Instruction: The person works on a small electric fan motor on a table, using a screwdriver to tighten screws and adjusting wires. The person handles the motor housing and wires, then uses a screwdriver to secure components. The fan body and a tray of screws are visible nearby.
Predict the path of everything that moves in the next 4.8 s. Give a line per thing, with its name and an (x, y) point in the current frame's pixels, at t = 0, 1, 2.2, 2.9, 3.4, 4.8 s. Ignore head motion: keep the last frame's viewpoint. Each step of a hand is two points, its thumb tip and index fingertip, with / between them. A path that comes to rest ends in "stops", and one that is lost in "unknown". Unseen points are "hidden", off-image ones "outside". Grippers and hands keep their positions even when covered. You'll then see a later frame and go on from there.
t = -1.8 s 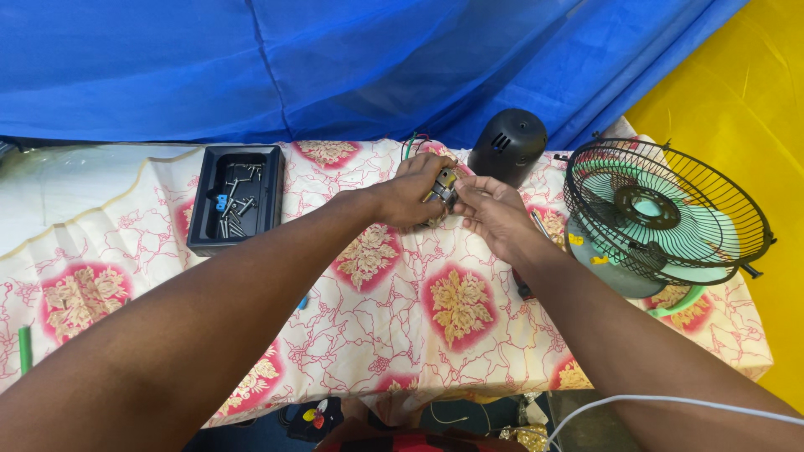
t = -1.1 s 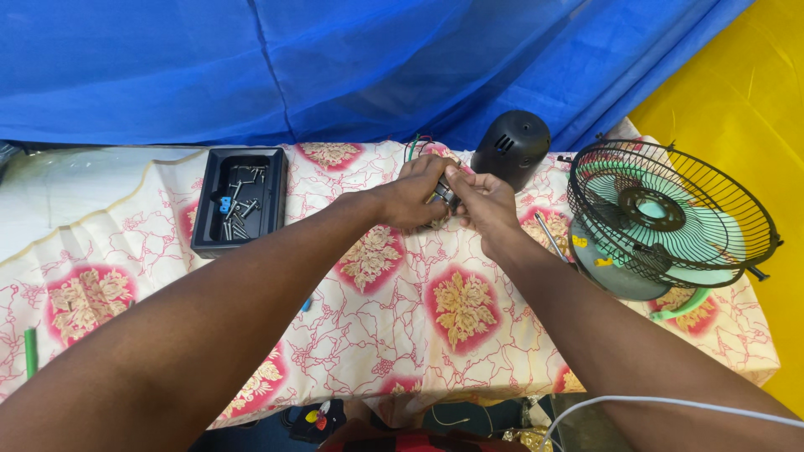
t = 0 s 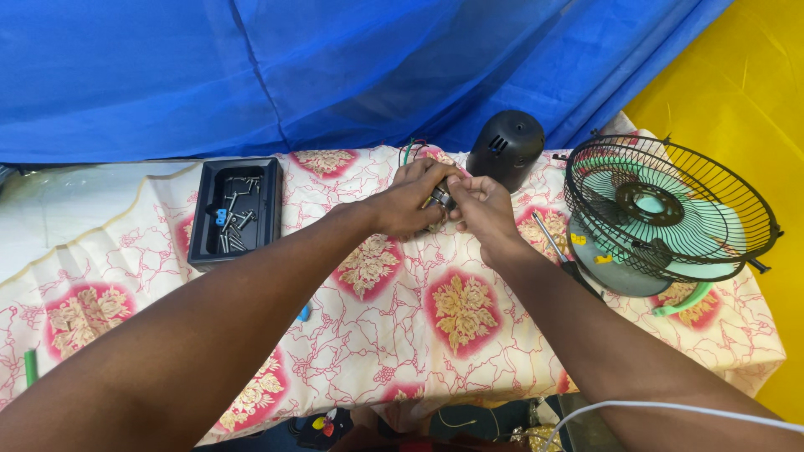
screwdriver with red and black handle: hidden (511, 236) (490, 244) (493, 251) (494, 254) (492, 246)
left hand: (440, 214)/(460, 171) (448, 202)/(452, 171) (459, 215)/(453, 179) (463, 217)/(448, 175) (461, 220)/(446, 177) (460, 212)/(450, 173)
right hand: (451, 180)/(455, 188) (508, 241)/(543, 225) (494, 261)/(505, 257) (496, 271)/(501, 252) (495, 274)/(501, 253) (485, 260)/(497, 259)

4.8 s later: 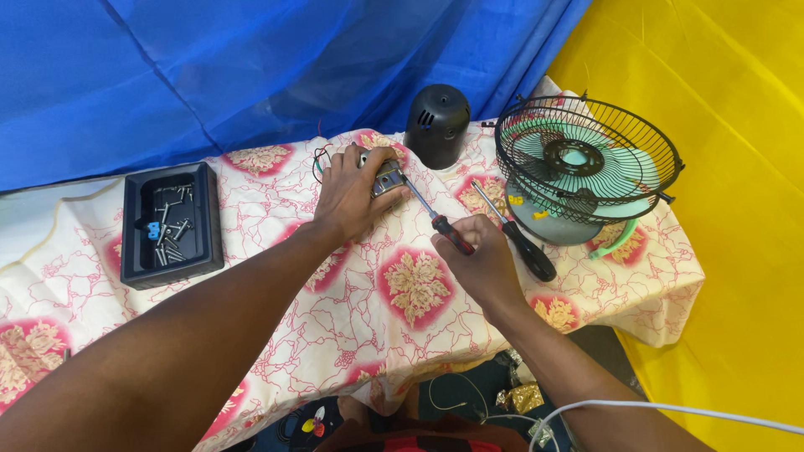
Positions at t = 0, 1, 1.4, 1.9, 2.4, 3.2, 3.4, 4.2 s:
right hand: (434, 236)/(447, 233) (448, 220)/(455, 234) (457, 216)/(456, 250) (448, 223)/(454, 256) (448, 224)/(459, 246) (449, 220)/(451, 253) (438, 234)/(458, 233) (452, 220)/(453, 255)

